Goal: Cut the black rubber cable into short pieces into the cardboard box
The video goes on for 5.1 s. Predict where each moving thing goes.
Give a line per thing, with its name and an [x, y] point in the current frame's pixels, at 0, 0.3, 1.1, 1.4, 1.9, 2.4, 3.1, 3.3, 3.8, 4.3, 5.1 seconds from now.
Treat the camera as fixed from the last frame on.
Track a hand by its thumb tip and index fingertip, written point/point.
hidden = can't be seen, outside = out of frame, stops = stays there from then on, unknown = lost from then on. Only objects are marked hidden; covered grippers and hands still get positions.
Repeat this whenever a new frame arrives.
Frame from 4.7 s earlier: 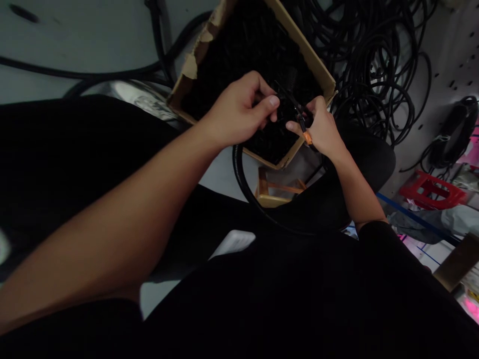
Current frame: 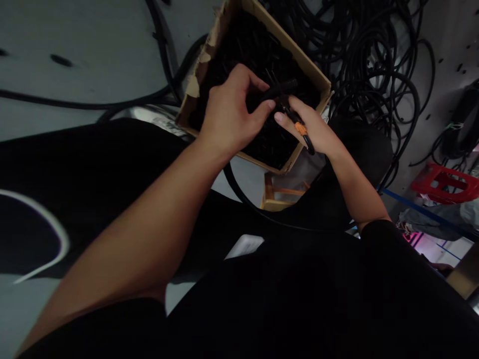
black scissors with orange-trimmed handles: [292, 115] [291, 114] [292, 125] [294, 123] [294, 123] [289, 124] [291, 125] [296, 122] [291, 126] stops
long black rubber cable: [231, 177] [231, 178] [225, 177] [223, 176] [232, 172] [234, 179] [233, 173] [246, 171] [242, 175] [242, 174] [248, 173]
left hand: [272, 102]/[265, 89] [275, 101]/[272, 88] [272, 114]/[270, 107] [266, 110]/[269, 114] [262, 111]/[262, 92] [275, 120]/[272, 111] [270, 104]/[271, 103] [274, 110]/[277, 109] [281, 119]/[276, 113] [280, 111]/[275, 109] [290, 117]/[284, 107]
right hand: [261, 117]/[269, 111] [264, 111]/[271, 109] [276, 131]/[281, 127] [273, 131]/[285, 129] [277, 129]/[279, 126] [264, 125]/[272, 124] [271, 129]/[282, 131] [278, 125]/[280, 123] [266, 126]/[280, 129] [274, 132]/[285, 132] [265, 128]/[275, 130]

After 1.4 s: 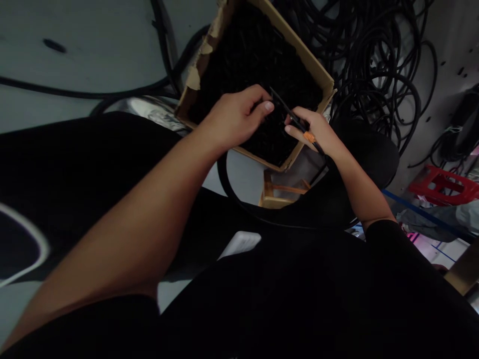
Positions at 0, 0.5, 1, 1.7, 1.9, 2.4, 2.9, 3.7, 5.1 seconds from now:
black scissors with orange-trimmed handles: [296, 121] [296, 121] [291, 121] [293, 123] [298, 120] [293, 123] [294, 124] [292, 123] [302, 102]
long black rubber cable: [223, 172] [231, 168] [233, 176] [233, 169] [246, 168] [242, 172] [242, 171] [248, 170] [249, 171]
left hand: [269, 106]/[271, 110] [264, 107]/[264, 87] [278, 116]/[274, 107] [272, 100]/[273, 99] [277, 107]/[280, 105] [284, 116]/[278, 110] [282, 107]/[277, 106] [293, 114]/[287, 104] [285, 103]/[275, 104]
right hand: [275, 128]/[287, 126] [279, 126]/[281, 123] [266, 122]/[274, 121] [273, 126]/[284, 129] [280, 122]/[282, 120] [268, 122]/[281, 126] [276, 129]/[287, 130] [267, 124]/[277, 127] [278, 100]/[286, 102]

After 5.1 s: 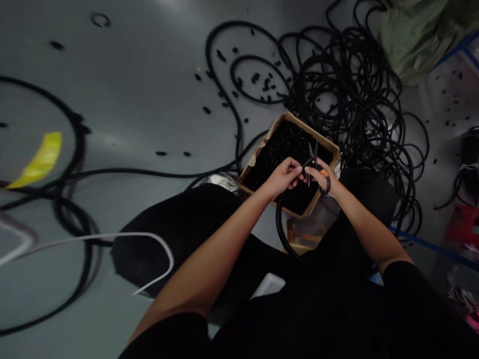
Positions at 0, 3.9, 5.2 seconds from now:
black scissors with orange-trimmed handles: [316, 166] [300, 175] [290, 183]
long black rubber cable: [279, 217] hidden [257, 223]
right hand: [300, 167]/[305, 167] [299, 181]/[295, 180] [295, 184]/[289, 180]

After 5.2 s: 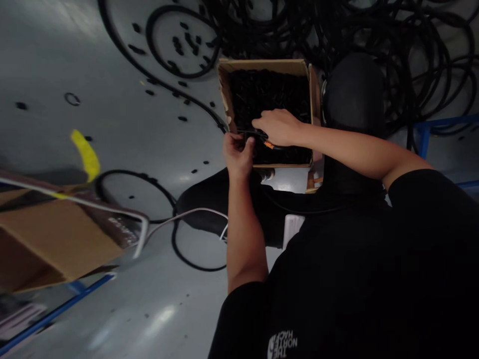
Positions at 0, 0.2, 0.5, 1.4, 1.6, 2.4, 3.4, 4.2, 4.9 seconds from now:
black scissors with orange-trimmed handles: [261, 137] [263, 131] [268, 136] [266, 138] [265, 138] [269, 130] [264, 136] [263, 139] [261, 134]
long black rubber cable: [258, 185] [258, 184] [256, 178] [259, 182] [258, 182] [254, 176] [257, 180] [258, 181] [261, 185]
left hand: [252, 135]/[241, 140] [247, 135]/[240, 137] [248, 135]/[243, 134] [252, 135]/[245, 140] [247, 131]/[245, 141] [239, 126]/[245, 139] [250, 135]/[243, 138] [251, 134]/[243, 141] [257, 134]/[244, 139]
right hand: [265, 134]/[261, 133] [267, 136]/[264, 134] [272, 142]/[268, 138] [269, 138]/[261, 135] [267, 140]/[258, 135] [275, 136]/[268, 135] [267, 141]/[264, 137] [266, 143]/[260, 138] [266, 138]/[262, 138]

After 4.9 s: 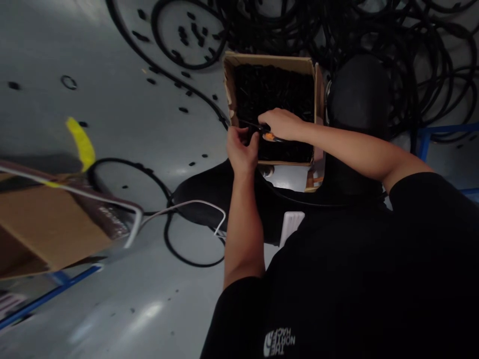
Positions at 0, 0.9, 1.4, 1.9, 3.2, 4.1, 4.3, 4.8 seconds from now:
black scissors with orange-trimmed handles: [263, 130] [262, 129] [264, 131] [269, 131] [265, 137] [268, 127] [268, 125] [272, 149]
long black rubber cable: [260, 182] [259, 173] [260, 178] [255, 180] [262, 185] [261, 186] [263, 177] [241, 143]
left hand: [260, 130]/[246, 134] [250, 128]/[242, 132] [252, 125]/[247, 134] [251, 126]/[249, 138] [259, 141]/[251, 139] [260, 141]/[253, 139] [252, 124]/[249, 130] [187, 112]/[194, 128]
right hand: [269, 134]/[265, 134] [264, 138]/[263, 137] [265, 136]/[261, 130] [270, 139]/[263, 132] [271, 139]/[269, 143] unknown

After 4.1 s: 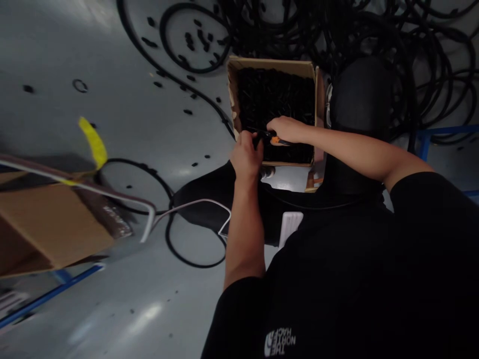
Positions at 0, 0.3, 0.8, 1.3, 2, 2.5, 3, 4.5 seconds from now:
black scissors with orange-trimmed handles: [269, 128] [270, 125] [274, 148] [341, 174] outside hidden hidden [292, 125]
long black rubber cable: [263, 185] [264, 176] [244, 143] [262, 175] [232, 87] [255, 130] [221, 98] [283, 137]
left hand: [262, 141]/[255, 139] [255, 125]/[252, 131] [192, 113]/[198, 128] [179, 123]/[184, 141] [254, 134]/[268, 136] [259, 159]/[277, 140] [235, 139]/[244, 128] [285, 143]/[288, 144]

